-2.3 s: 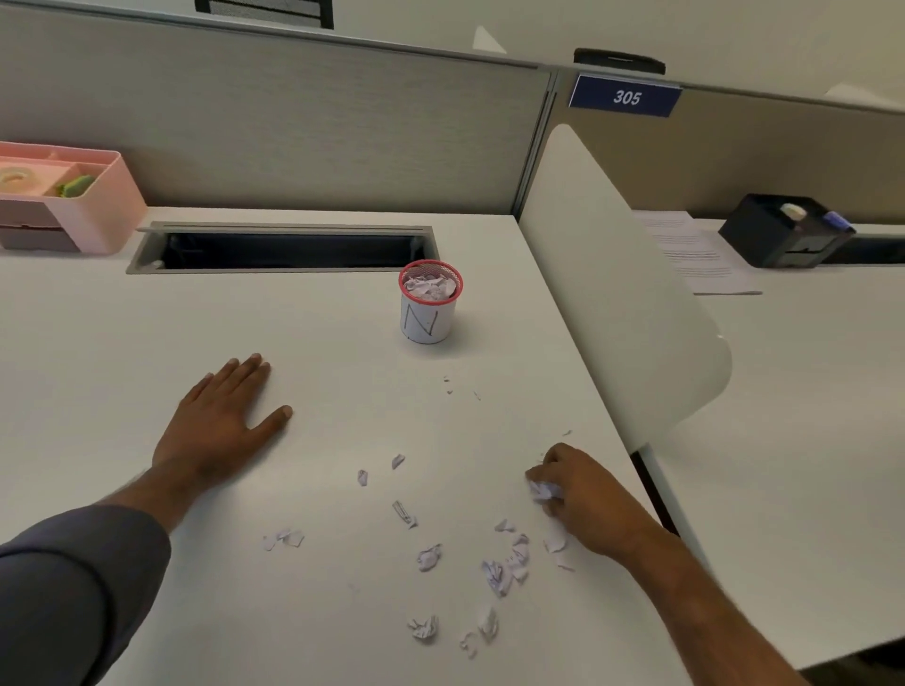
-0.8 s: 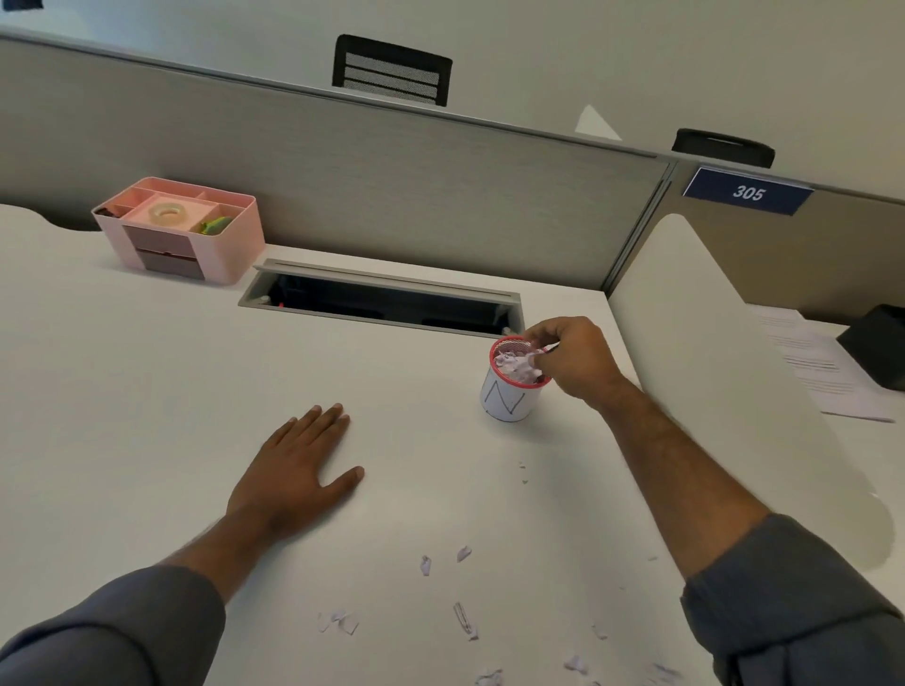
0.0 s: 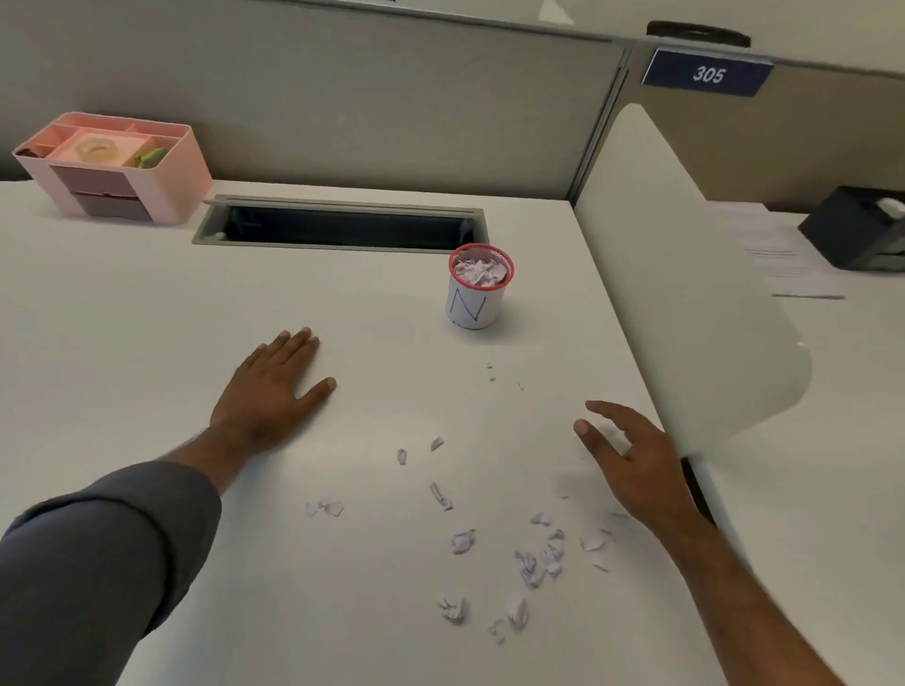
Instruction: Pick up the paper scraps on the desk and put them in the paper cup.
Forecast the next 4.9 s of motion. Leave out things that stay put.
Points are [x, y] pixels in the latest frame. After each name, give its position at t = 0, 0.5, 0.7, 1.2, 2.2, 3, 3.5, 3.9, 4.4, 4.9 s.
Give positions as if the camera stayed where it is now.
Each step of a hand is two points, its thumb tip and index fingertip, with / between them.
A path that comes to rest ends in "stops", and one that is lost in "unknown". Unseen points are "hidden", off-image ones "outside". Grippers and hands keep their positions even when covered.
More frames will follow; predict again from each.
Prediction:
bunch of crumpled paper scraps: [518, 569] [498, 591] [488, 576] [452, 543] [466, 475] [478, 478] [478, 478] [472, 497] [473, 465] [460, 467]
bunch of small paper scraps: [327, 508] [327, 508] [327, 508] [327, 508] [396, 460] [405, 463] stops
right hand: [580, 424]/[582, 404] [460, 519]/[491, 455] [483, 494]/[509, 424] [408, 560]/[486, 455] [347, 560]/[394, 454] [548, 429]/[610, 414] [479, 364]/[526, 342] [432, 426]/[448, 374] [443, 504]/[485, 393] [505, 440]/[509, 412]

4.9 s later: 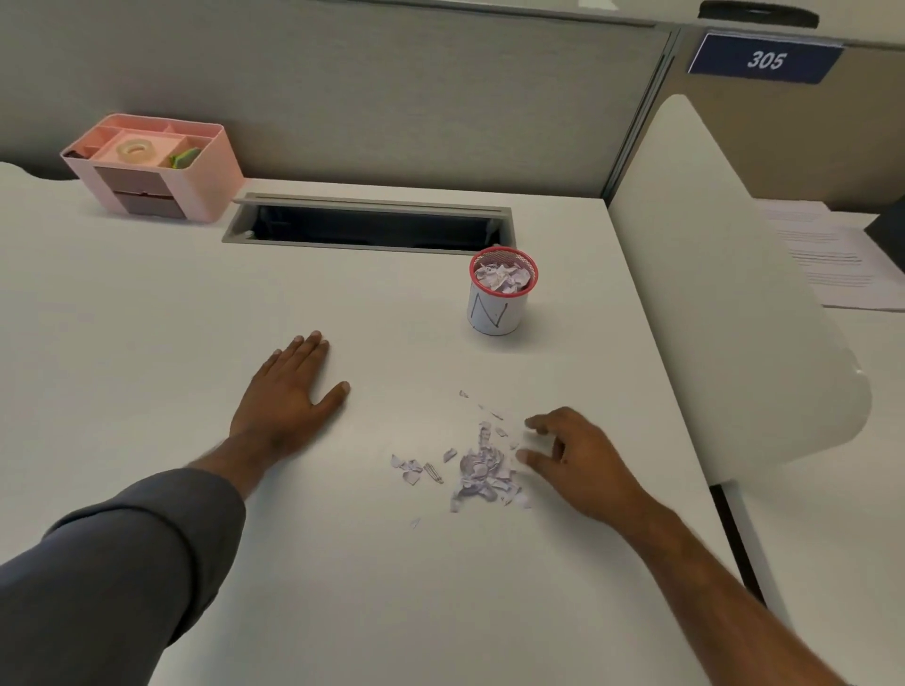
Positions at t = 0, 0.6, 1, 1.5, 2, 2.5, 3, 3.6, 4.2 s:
pinch of white paper scraps: [503, 485] [503, 459] [539, 390] [510, 245] [520, 250] hidden hidden hidden hidden
pinch of white paper scraps: hidden hidden [500, 430] [500, 430] [500, 430] [493, 422] [485, 443] [525, 286] [514, 242]
right hand: [519, 452]/[525, 422] [513, 454]/[500, 458] [538, 386]/[526, 379] [513, 242]/[512, 236] [522, 247]/[519, 241] [477, 437]/[474, 401] [501, 437]/[480, 440] [524, 291]/[512, 284] [523, 234]/[515, 229]

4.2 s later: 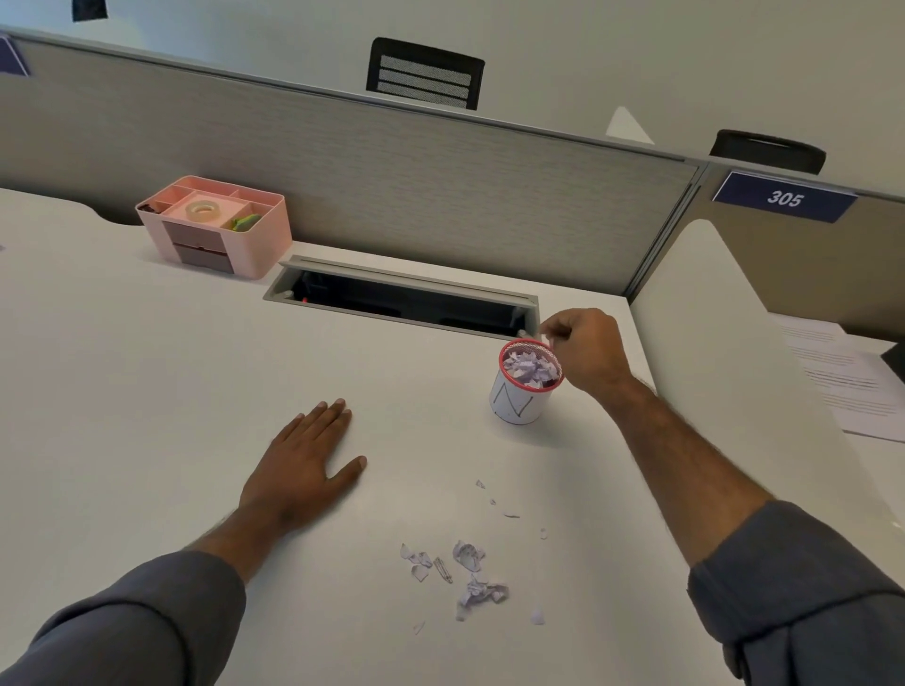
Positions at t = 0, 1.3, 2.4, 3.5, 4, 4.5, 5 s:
bunch of crumpled paper scraps: [477, 580] [491, 529] [533, 358] hidden hidden hidden hidden
right hand: [555, 334]/[547, 327] [489, 529]/[478, 524] [530, 363]/[536, 338] [492, 526]/[462, 505] [481, 560]/[450, 546] [526, 599]/[495, 561] [512, 619]/[493, 574]

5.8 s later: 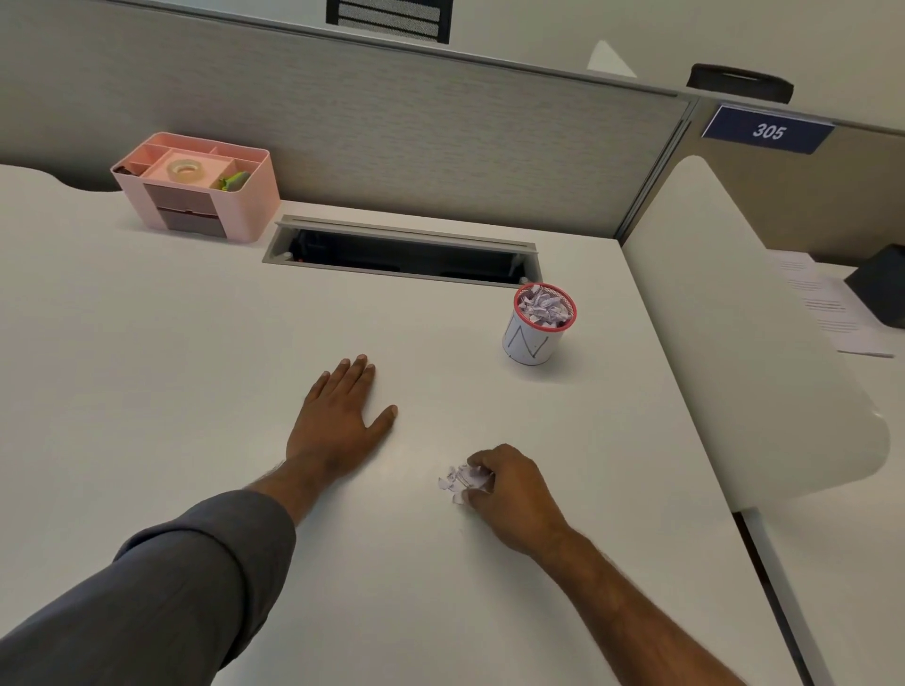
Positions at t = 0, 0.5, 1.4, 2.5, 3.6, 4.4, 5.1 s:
bunch of small paper scraps: [465, 481] [454, 474] [535, 299] hidden hidden hidden hidden
tiny paper bits: hidden hidden [499, 462] [500, 457] [473, 521] [486, 497] [573, 284]
right hand: [465, 487]/[466, 463] [468, 478]/[451, 480] [534, 301]/[543, 292] [521, 443]/[508, 444] [507, 502]/[495, 484] [500, 494]/[483, 491] [578, 287]/[573, 275]

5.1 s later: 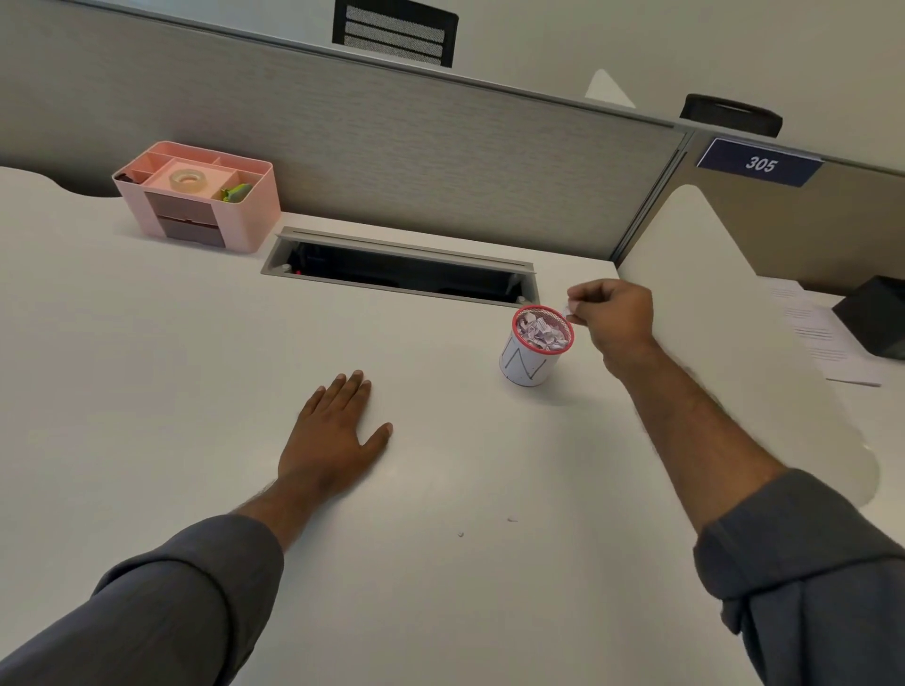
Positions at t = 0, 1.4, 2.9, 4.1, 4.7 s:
right hand: [576, 310]/[571, 298] [523, 509]/[515, 519] [468, 520]/[460, 526] [545, 316]/[550, 311] [534, 329]/[548, 307]

